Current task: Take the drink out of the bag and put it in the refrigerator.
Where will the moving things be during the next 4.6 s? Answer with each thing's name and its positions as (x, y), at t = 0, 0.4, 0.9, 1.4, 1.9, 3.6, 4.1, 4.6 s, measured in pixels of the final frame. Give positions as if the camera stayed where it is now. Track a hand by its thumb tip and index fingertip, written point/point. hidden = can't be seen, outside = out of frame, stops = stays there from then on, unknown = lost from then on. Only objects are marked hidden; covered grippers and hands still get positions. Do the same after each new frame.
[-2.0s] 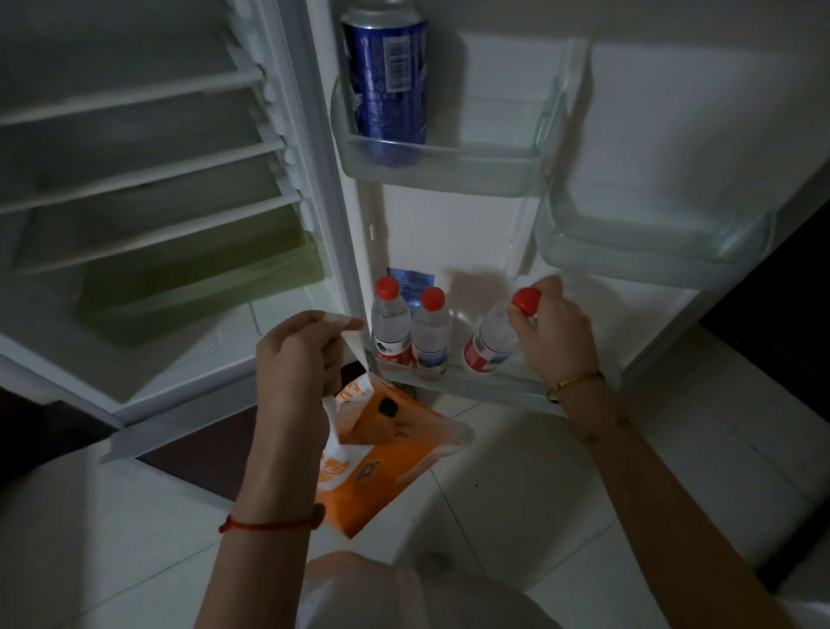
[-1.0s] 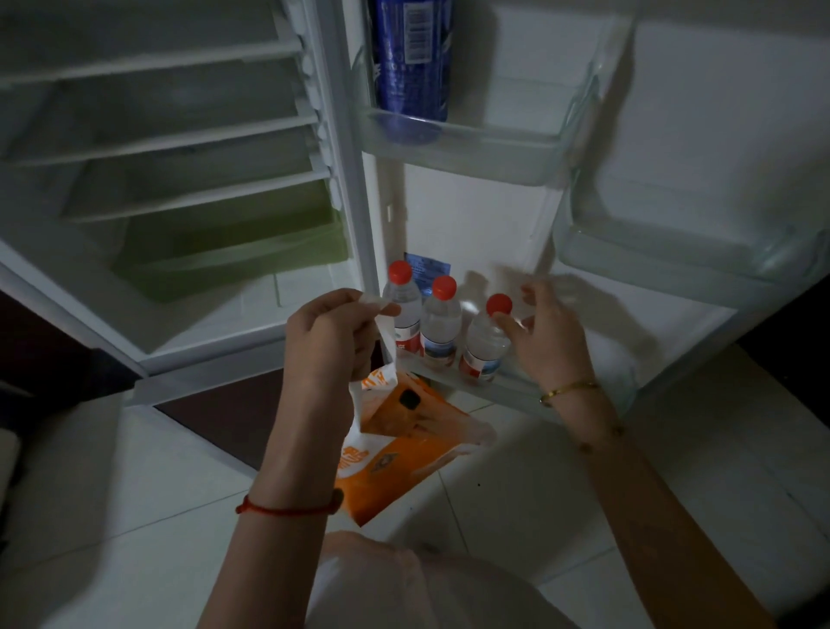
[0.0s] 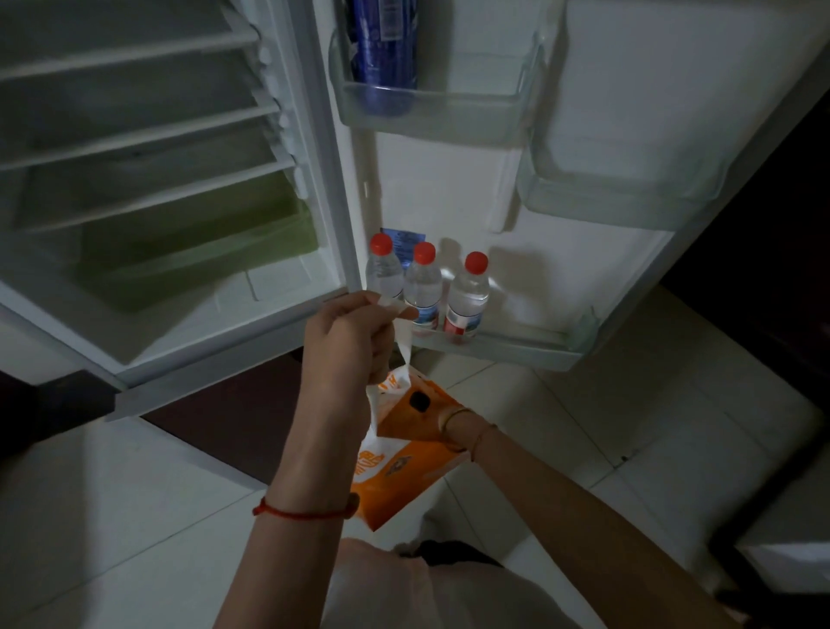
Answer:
orange shopping bag: (399, 451) (380, 459) (390, 438) (409, 438) (446, 413) (444, 463) (434, 454) (437, 438)
green-capped water bottle: (416, 406) (416, 413) (426, 403) (551, 314) (533, 285) (512, 303) stops
left hand: (389, 311)/(410, 315) (370, 320)/(393, 325) (377, 304)/(402, 303) (377, 295)/(400, 287) (392, 292)/(417, 288) (402, 323)/(425, 316) (373, 328)/(403, 322) (375, 308)/(408, 299)
right hand: (394, 408)/(407, 368) (400, 416)/(415, 399) (416, 395)/(441, 389) (569, 288)/(590, 281) (546, 248)/(553, 240) (426, 435)/(420, 431) unknown

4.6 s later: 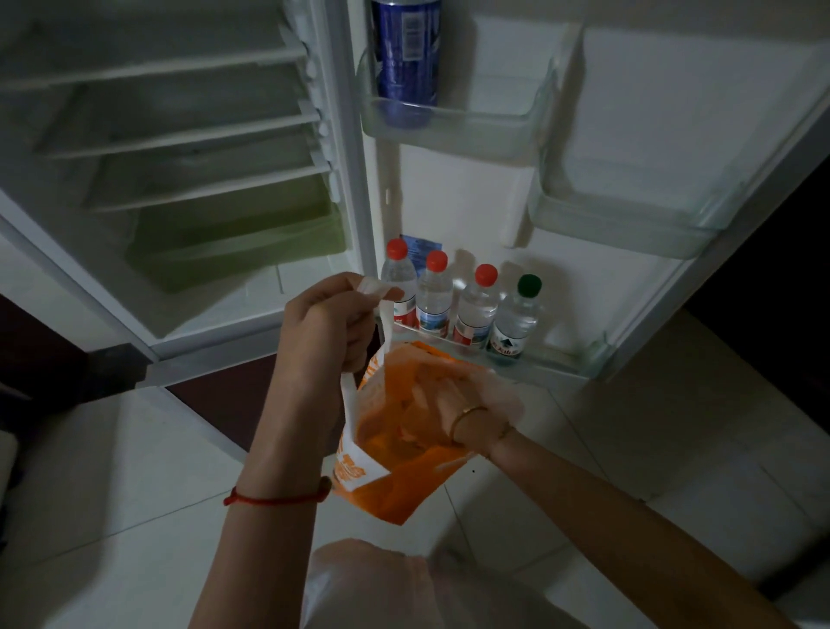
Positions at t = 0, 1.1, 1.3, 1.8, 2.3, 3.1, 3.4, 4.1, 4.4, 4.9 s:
orange shopping bag: (409, 431) (419, 410) (426, 416) (427, 426) (439, 424) (445, 420) (448, 420) (446, 421) (438, 427) (390, 455)
white-capped water bottle: hidden (444, 396) (447, 402) (450, 411) (472, 401) (580, 328) (574, 329) (557, 327) stops
left hand: (366, 302)/(397, 297) (416, 264)/(448, 258) (428, 271)/(460, 268) (435, 273)/(465, 271) (441, 287)/(469, 281) (468, 282)/(488, 281) (469, 280)/(491, 281) (465, 297)/(492, 293) (441, 311)/(462, 307) (326, 374)/(344, 362)
right hand: (471, 374)/(481, 380) (437, 387)/(454, 349) (445, 391)/(457, 359) (454, 389)/(478, 376) (476, 361)/(500, 352) (601, 307)/(623, 292) (594, 314)/(606, 295) (564, 304)/(578, 292) (557, 306)/(573, 274) (447, 364)/(444, 361)

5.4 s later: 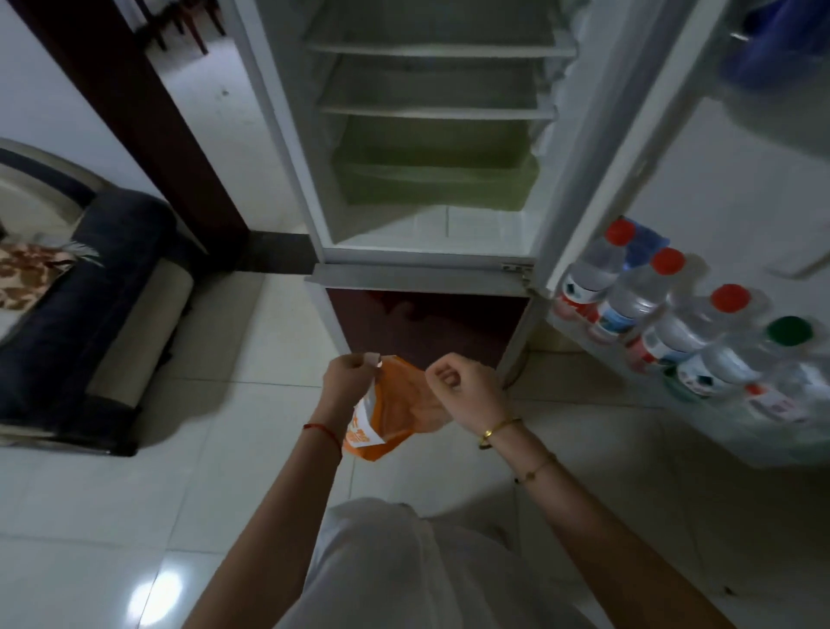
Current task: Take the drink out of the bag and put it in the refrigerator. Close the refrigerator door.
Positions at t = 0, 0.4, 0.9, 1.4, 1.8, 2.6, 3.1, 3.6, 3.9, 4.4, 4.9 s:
orange shopping bag: (393, 406) (346, 414) (326, 427) stops
refrigerator door: (752, 195) (752, 195) (752, 195) (752, 195) (752, 195) (752, 195) (752, 195) outside outside outside (813, 156)
left hand: (378, 363)/(380, 367) (301, 368)/(304, 372) (294, 347)/(296, 331) (367, 308)/(374, 274) (494, 321)/(507, 269) outside outside outside outside outside outside
right hand: (429, 373)/(430, 376) (352, 363)/(355, 365) (377, 354)/(375, 348) (475, 340)/(487, 321) (644, 380)/(655, 351) outside outside outside outside outside outside

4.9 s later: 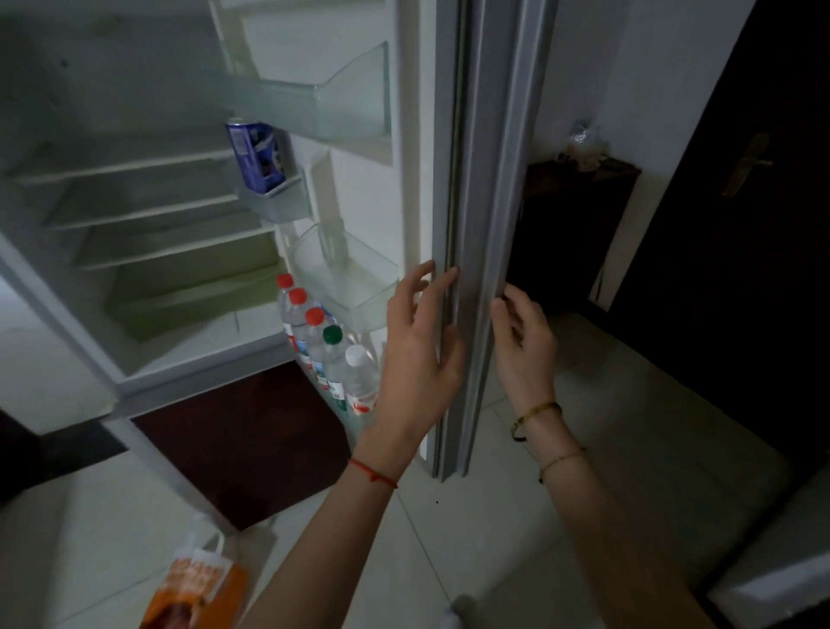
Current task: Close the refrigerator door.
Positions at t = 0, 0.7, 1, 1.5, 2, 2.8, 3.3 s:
refrigerator door: (357, 208) (233, 243) (178, 244) (165, 196) (142, 168) (165, 166) (165, 169)
left hand: (447, 330)/(451, 273) (235, 408)/(207, 360) (116, 404)/(67, 369) outside outside outside outside
right hand: (497, 304)/(493, 285) (273, 381)/(267, 346) (138, 389)/(127, 345) outside outside outside outside

